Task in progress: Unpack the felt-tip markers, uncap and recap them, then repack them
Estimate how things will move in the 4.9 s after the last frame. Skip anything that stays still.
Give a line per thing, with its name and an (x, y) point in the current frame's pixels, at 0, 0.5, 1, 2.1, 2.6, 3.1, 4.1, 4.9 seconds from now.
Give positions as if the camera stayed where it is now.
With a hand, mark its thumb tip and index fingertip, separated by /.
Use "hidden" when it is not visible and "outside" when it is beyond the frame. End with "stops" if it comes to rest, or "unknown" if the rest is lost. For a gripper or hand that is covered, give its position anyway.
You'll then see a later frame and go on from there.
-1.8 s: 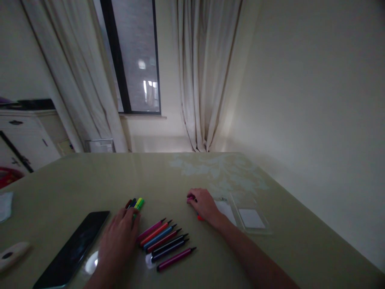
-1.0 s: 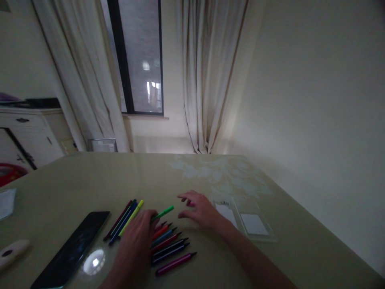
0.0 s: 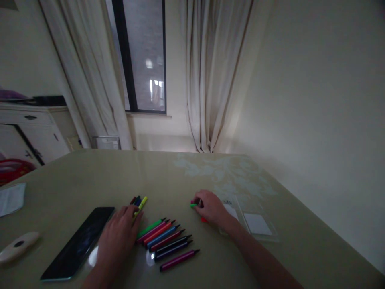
neon yellow marker: (137, 212) (134, 214) (159, 214) (144, 227) stops
dark blue marker: (136, 206) (136, 206) (136, 206) (130, 213) (144, 212) (166, 222) (142, 225) (142, 225)
dark green marker: (126, 216) (126, 216) (126, 216) (126, 216) (126, 216) (126, 216) (128, 211) (162, 223)
neon yellow marker cap: (144, 201) (142, 201) (170, 206) (195, 208) stops
dark blue marker cap: (138, 201) (138, 201) (138, 201) (137, 202) (154, 202) (179, 215) (195, 210) hidden
dark green marker cap: hidden hidden (136, 200) (136, 200) (136, 200) (136, 200) (136, 201) (176, 218)
left hand: (141, 213)/(141, 215) (137, 214)/(134, 215) (157, 215)/(161, 213) (131, 212)/(129, 210) (143, 211)/(144, 211) (163, 226)/(173, 220) (130, 211)/(129, 208) (165, 225)/(170, 222)
right hand: (197, 207)/(194, 205) (190, 206)/(190, 205) (175, 218)/(171, 204) (197, 209)/(195, 206) (195, 206)/(195, 205) (177, 220)/(177, 217) (198, 210)/(196, 208) (174, 221)/(172, 219)

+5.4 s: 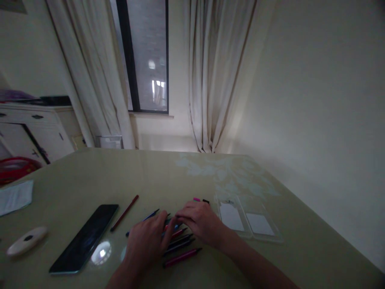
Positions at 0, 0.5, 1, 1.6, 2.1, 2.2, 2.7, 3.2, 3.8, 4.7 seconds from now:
neon yellow marker: (148, 224) (148, 224) (148, 224) (148, 224) (148, 224) (148, 224) (148, 224) (143, 240) (147, 233) hidden
dark blue marker: (143, 222) (143, 222) (143, 222) (143, 222) (143, 222) (143, 222) (143, 222) (143, 222) (140, 231) hidden
dark green marker: (161, 224) (136, 213) (145, 218) (145, 218) (145, 218) (145, 218) (145, 218) (145, 218) hidden hidden
brown marker: (125, 213) (125, 213) (129, 208) (155, 212) (138, 209) (135, 211) (144, 219) (136, 222) (134, 225) (144, 210)
pink marker: (156, 229) (156, 229) (156, 229) (156, 229) (156, 229) (156, 229) (156, 229) (151, 237) hidden hidden
black marker: (175, 242) (175, 242) (175, 242) (175, 242) (175, 242) (175, 242) (175, 242) (176, 240) (176, 237) (169, 232)
dark purple marker: (176, 247) (176, 247) (176, 247) (176, 247) (176, 247) (176, 247) (176, 247) (176, 246) (177, 242) (171, 236)
magenta marker: (181, 258) (181, 258) (181, 258) (181, 258) (181, 258) (181, 258) (181, 258) (183, 256) (178, 246) (172, 243)
dark green marker cap: (188, 205) (196, 195) (196, 211) stops
brown marker cap: (136, 198) (136, 198) (135, 199) (166, 205) (199, 195) (198, 203) (197, 209) (197, 216) stops
left hand: (171, 219)/(165, 226) (151, 208)/(144, 215) (141, 211)/(140, 212) (154, 211)/(158, 211) (145, 207)/(148, 208) (141, 208)/(144, 207) (147, 213)/(151, 214) (192, 255)/(187, 217) (185, 239)/(163, 210) (178, 241)/(162, 207)
right hand: (176, 220)/(174, 221) (194, 200)/(191, 199) (199, 212)/(196, 210) (183, 213)/(182, 200) (196, 198)/(194, 198) (196, 206)/(195, 204) (198, 215)/(198, 213) (225, 210)/(224, 214) (231, 212)/(229, 216) (227, 214)/(227, 219)

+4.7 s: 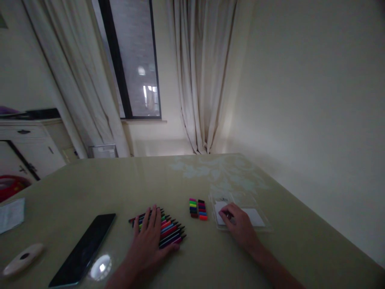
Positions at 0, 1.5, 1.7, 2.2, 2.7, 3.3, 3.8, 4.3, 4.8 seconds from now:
orange marker: hidden (164, 222) (164, 222) (160, 223) (160, 223) (160, 223) (158, 221) (177, 228) (185, 231)
clear plastic marker case: (239, 214) (228, 213) (228, 213) (239, 212) stops
left hand: (176, 242)/(160, 211) (178, 241)/(163, 212) (178, 241)/(164, 212) (167, 249)/(162, 210) (162, 238)/(162, 212) (150, 221)/(156, 221) (152, 219)/(155, 222) (175, 226)/(178, 225) (180, 231)/(183, 232)
right hand: (221, 211)/(222, 216) (223, 214)/(221, 209) (223, 214)/(220, 209) (239, 211)/(232, 205) (210, 217)/(204, 212) (204, 221)/(202, 220) (204, 219)/(202, 218) (206, 222)/(203, 219) (207, 227)/(203, 224)

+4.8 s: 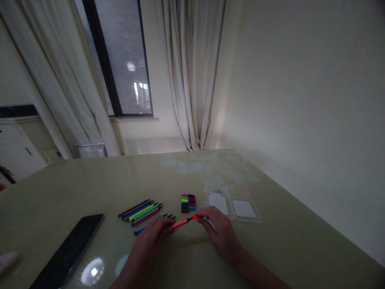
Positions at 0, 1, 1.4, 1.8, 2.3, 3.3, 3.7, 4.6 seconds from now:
orange marker: (177, 225) (183, 250) (182, 262) stops
light blue marker: (149, 226) (149, 226) (150, 220) (150, 223) (173, 224) (174, 248) (173, 262) (173, 262)
dark red marker: (155, 226) (155, 226) (155, 226) (155, 226) (155, 226) (155, 226) (154, 226) (177, 231)
orange marker cap: (196, 218) (203, 249) (206, 260) stops
light blue marker cap: (192, 209) (192, 209) (193, 210) (195, 218) (196, 217) (195, 247) (195, 259) (195, 259)
dark red marker cap: (192, 205) (192, 205) (192, 205) (192, 205) (192, 205) (192, 205) (197, 215) (195, 224)
left hand: (172, 226)/(175, 227) (186, 256)/(190, 258) (163, 228)/(167, 231) (147, 222)/(152, 224) (169, 227)/(173, 225) (181, 256)/(184, 253) (153, 223)/(159, 224) (175, 232)/(179, 232)
right hand: (200, 219)/(195, 216) (195, 222)/(188, 216) (196, 220)/(191, 214) (197, 218)/(194, 218) (197, 219)/(193, 217) (194, 219)/(188, 207) (197, 216)/(194, 215) (193, 226)/(189, 224)

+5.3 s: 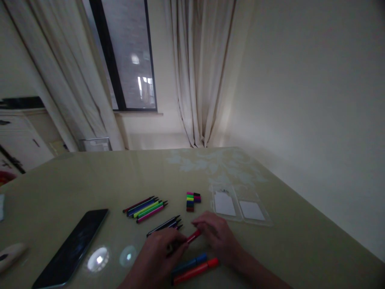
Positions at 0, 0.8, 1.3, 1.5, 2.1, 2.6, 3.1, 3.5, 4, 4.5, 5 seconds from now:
brown marker: (138, 204) (139, 204) (131, 208) (130, 208) (166, 210) (181, 222) (183, 229) (186, 239) (184, 263) stops
dark red marker: (183, 243) (185, 272) stops
dark green marker cap: (190, 206) (190, 206) (190, 206) (190, 206) (190, 206) (190, 206) (190, 206) (190, 206) (193, 211) (196, 219) (198, 220)
brown marker cap: (190, 210) (198, 223) (201, 220) (200, 221) (205, 212) (204, 220) (204, 226) (201, 229) (202, 248) stops
dark red marker cap: (197, 234) (203, 256) stops
left hand: (185, 244)/(188, 247) (133, 211)/(138, 206) (126, 211)/(128, 210) (124, 212)/(128, 209) (158, 211)/(162, 206) (176, 224)/(181, 219) (180, 232)/(183, 229) (181, 243)/(184, 243) (160, 220)/(162, 224) (141, 212)/(145, 210) (130, 209)/(133, 206)
right hand: (198, 225)/(192, 224) (198, 223)/(196, 226) (201, 222)/(198, 223) (201, 223)/(198, 223) (204, 216)/(200, 214) (203, 221)/(200, 220) (202, 227)/(199, 223) (200, 221)/(195, 219) (198, 221)/(190, 210) (202, 221)/(196, 219) (204, 224)/(201, 218)

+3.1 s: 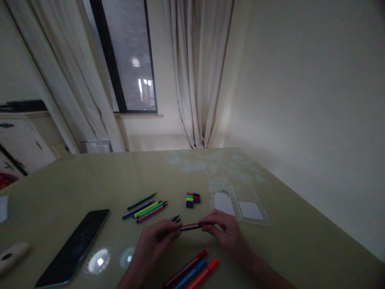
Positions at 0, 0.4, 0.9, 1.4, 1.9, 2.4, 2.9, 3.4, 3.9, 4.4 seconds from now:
dark green marker: (141, 201) (141, 201) (141, 201) (141, 201) (140, 203) (154, 205) (175, 216) (175, 216) (181, 223) (181, 227)
brown marker: (182, 228) (185, 238) (183, 261) stops
dark green marker cap: (189, 206) (189, 206) (193, 211) (195, 219) (197, 219) (199, 218) (202, 215) (203, 216) (201, 220) (202, 220)
brown marker cap: (203, 225) (200, 228) (201, 247) stops
left hand: (180, 231)/(183, 228) (181, 242)/(184, 242) (160, 220)/(162, 224) (142, 212)/(145, 210) (131, 209)/(134, 207) (146, 207)/(148, 203) (165, 217)/(169, 212) (165, 217)/(169, 211) (172, 224)/(176, 219) (179, 232)/(181, 229)
right hand: (202, 226)/(198, 222) (200, 220)/(195, 218) (197, 220)/(190, 210) (202, 220)/(196, 218) (203, 223)/(200, 218) (203, 220)/(201, 215) (206, 217)/(203, 213) (206, 219)/(203, 214) stops

